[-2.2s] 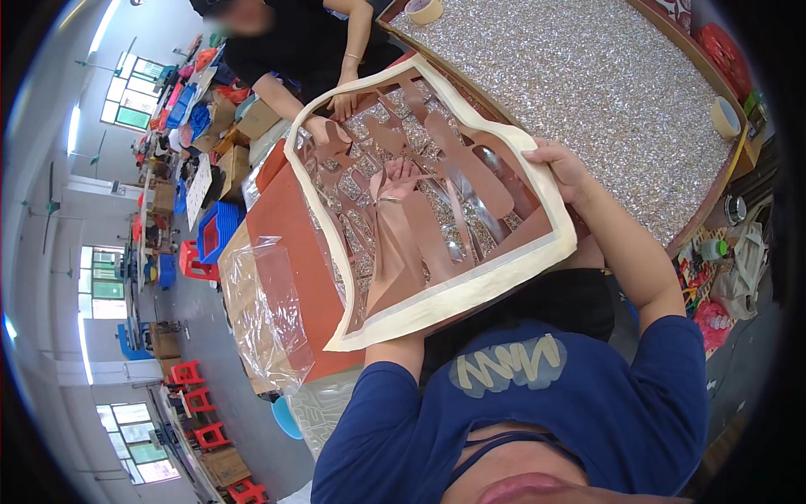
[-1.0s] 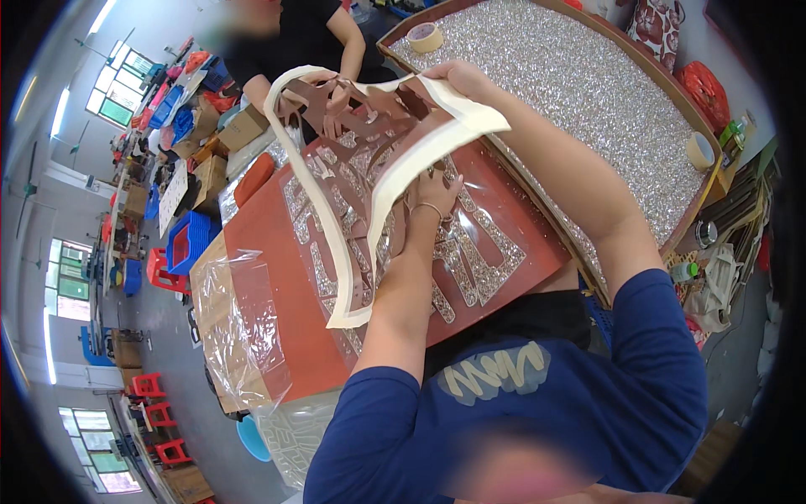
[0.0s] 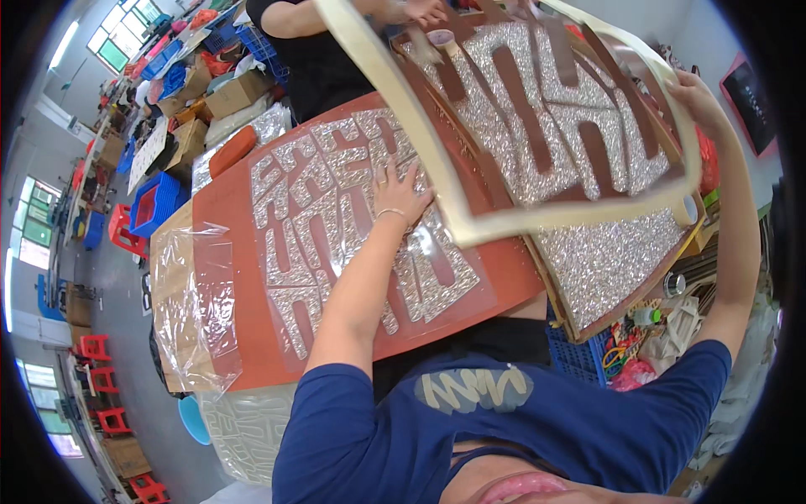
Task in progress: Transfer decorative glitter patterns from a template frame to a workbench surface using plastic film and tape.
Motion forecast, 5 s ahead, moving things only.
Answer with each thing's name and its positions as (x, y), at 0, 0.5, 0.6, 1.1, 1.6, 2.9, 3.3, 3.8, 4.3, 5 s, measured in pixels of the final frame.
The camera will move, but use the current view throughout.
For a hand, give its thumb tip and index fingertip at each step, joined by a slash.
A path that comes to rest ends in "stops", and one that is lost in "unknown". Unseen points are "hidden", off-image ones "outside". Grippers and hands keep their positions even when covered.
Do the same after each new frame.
brown stencil with cream tape border: (535, 113) (585, 132) (562, 141) (531, 168) stops
left hand: (433, 189)/(412, 163) (431, 187)/(409, 161) (425, 187)/(402, 161) (334, 156)/(339, 155) (334, 337)/(326, 325) (420, 330)/(402, 306) (373, 328)/(363, 316) (381, 338)/(374, 326) (397, 337)/(386, 321) (400, 341)/(382, 318)
right hand: (665, 79)/(657, 79) (693, 102)/(695, 95) (631, 90)/(626, 77) (475, 284)/(467, 275) (565, 204)/(564, 204) (480, 287)/(482, 284) (409, 319)/(404, 317) (403, 318)/(395, 314) (413, 326)/(392, 314) (487, 273)/(481, 266)

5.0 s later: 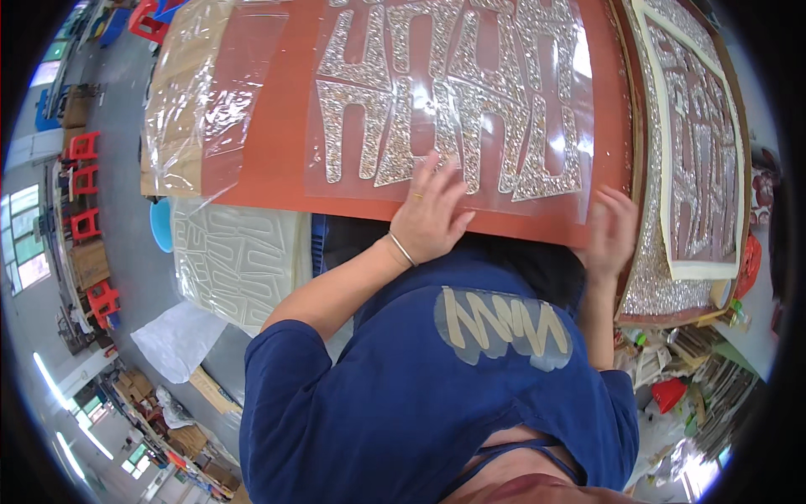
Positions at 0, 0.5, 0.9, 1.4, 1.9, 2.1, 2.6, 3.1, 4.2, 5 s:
left hand: (467, 214)/(463, 178) (470, 217)/(468, 187) (473, 220)/(469, 184) (476, 218)/(473, 179) (463, 218)/(451, 214) (453, 223)/(439, 227) (336, 156)/(336, 154) (319, 159)/(314, 154) stops
right hand: (602, 205)/(600, 193) (641, 256)/(643, 250) (648, 254)/(649, 251) (653, 249)/(656, 246) (648, 249)/(651, 252) (649, 244)/(652, 246) (442, 92)/(443, 85) (412, 73)/(414, 70) (645, 239)/(646, 240) (540, 94)/(540, 89)

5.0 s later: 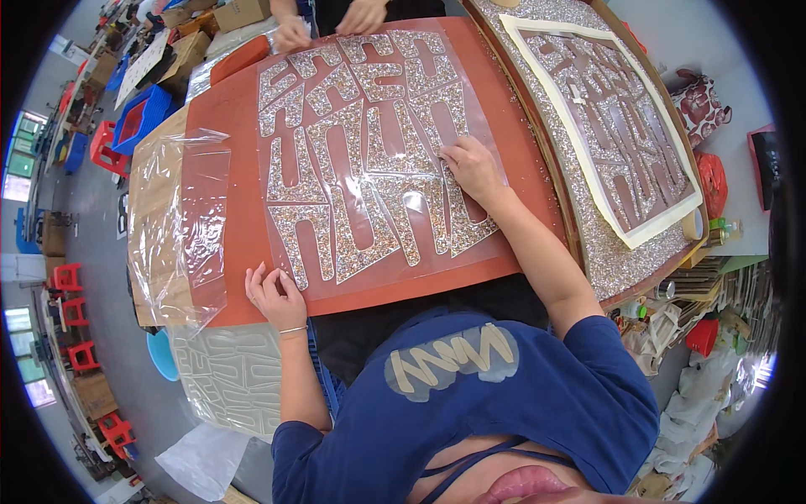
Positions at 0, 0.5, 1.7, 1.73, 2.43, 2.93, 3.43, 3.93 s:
left hand: (282, 274)/(277, 272) (282, 273)/(277, 270) (270, 277)/(271, 271) (269, 277)/(271, 271) (296, 285)/(290, 278) (276, 285)/(256, 269) (188, 313)/(183, 346) (207, 315)/(201, 314)
right hand: (446, 156)/(445, 151) (454, 160)/(449, 145) (591, 211)/(595, 218) (592, 213)/(596, 220) (598, 217)/(602, 216) (604, 204)/(608, 209) (611, 199)/(617, 191) (454, 232)/(448, 227)

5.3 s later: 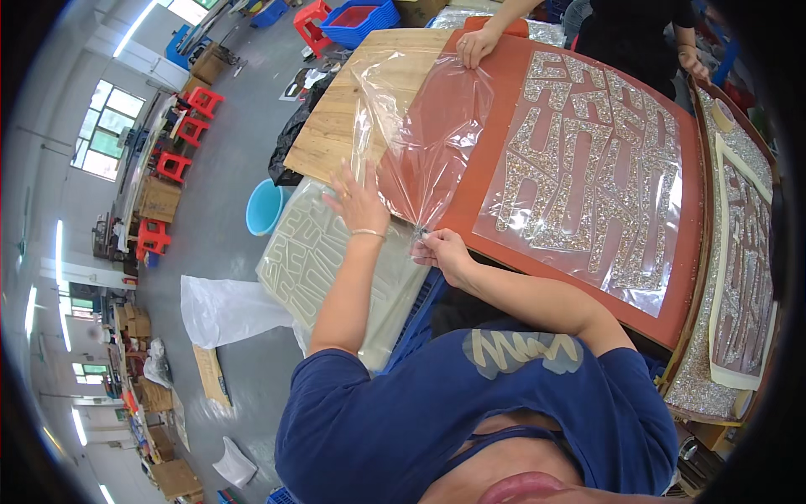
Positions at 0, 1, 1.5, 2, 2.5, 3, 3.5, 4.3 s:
clear plastic film: (422, 141) (605, 147) (601, 154) (592, 154) (605, 166) (594, 161) (595, 162) (598, 196)
left hand: (376, 192)/(359, 162) (522, 140)/(510, 127) (525, 112)/(518, 114) (461, 123)/(465, 124) (526, 127)/(508, 146) (469, 168)/(474, 178) (486, 187)/(483, 192) (470, 210)/(459, 217)
right hand: (424, 235)/(424, 239) (612, 266)/(598, 257) (635, 271)/(623, 264) (622, 289)/(610, 282) (647, 290)/(637, 286) (653, 290)/(643, 292) (659, 297)/(650, 293) (659, 296)/(674, 288)

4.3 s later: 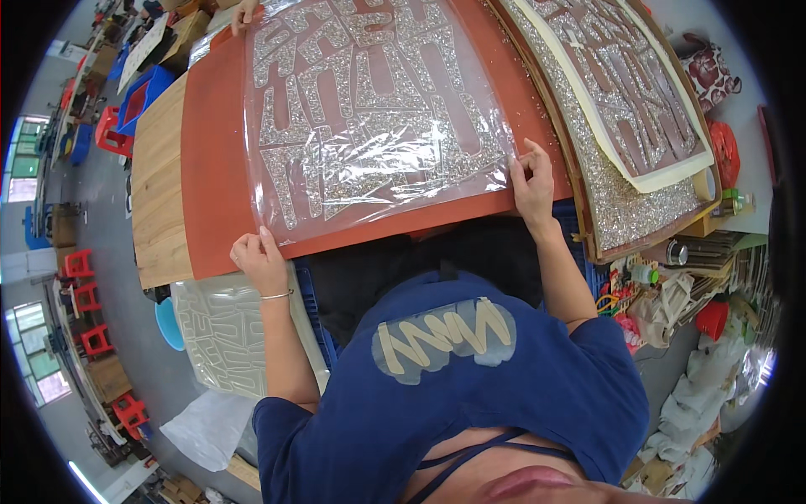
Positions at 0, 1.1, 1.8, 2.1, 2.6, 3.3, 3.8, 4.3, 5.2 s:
glitter pattern sheet: (368, 111) (368, 111) (368, 111) (368, 111) (368, 111) (372, 89) (365, 64) (365, 64) hidden
clear plastic film: (375, 120) (377, 109) (384, 108) (384, 108) (384, 108) (377, 91) (370, 65) (370, 65) hidden
left hand: (264, 231)/(264, 242) (277, 245)/(268, 229) (249, 225)/(217, 202) (273, 118)/(292, 87) (314, 143)/(324, 141) (333, 83)/(317, 67) (183, 286)/(172, 301) (300, 317)/(275, 311) (270, 334)/(273, 336)
right hand: (514, 161)/(526, 142) (416, 171)/(414, 139) (518, 149)/(520, 130) (675, 59)/(637, 30) (524, 283)/(511, 287) (352, 93)/(358, 64) (571, 105)/(576, 85) (567, 131)/(568, 124) (579, 133)/(577, 129)

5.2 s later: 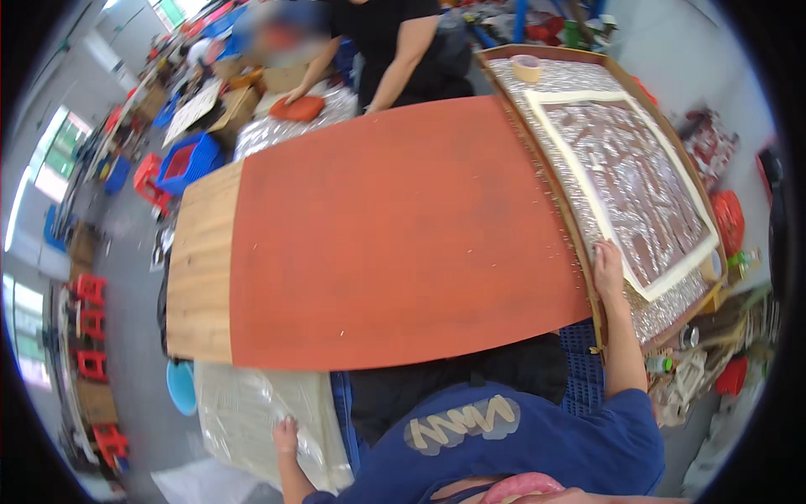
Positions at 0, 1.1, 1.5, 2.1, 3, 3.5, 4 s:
clear sheet with outlined shapes: (267, 422) (297, 273) (380, 212) (407, 236) (400, 230) (401, 233) (399, 226)
left hand: (292, 418)/(294, 420) (414, 275)/(392, 259) (470, 296)/(460, 288) (507, 321)/(499, 314) (342, 212)/(317, 202) unknown
right hand: (600, 251)/(598, 247) (588, 248)/(594, 234) (590, 244)/(600, 227) (579, 245)/(587, 226) (453, 178)/(459, 171) (441, 152)/(443, 151) (443, 140)/(447, 136)

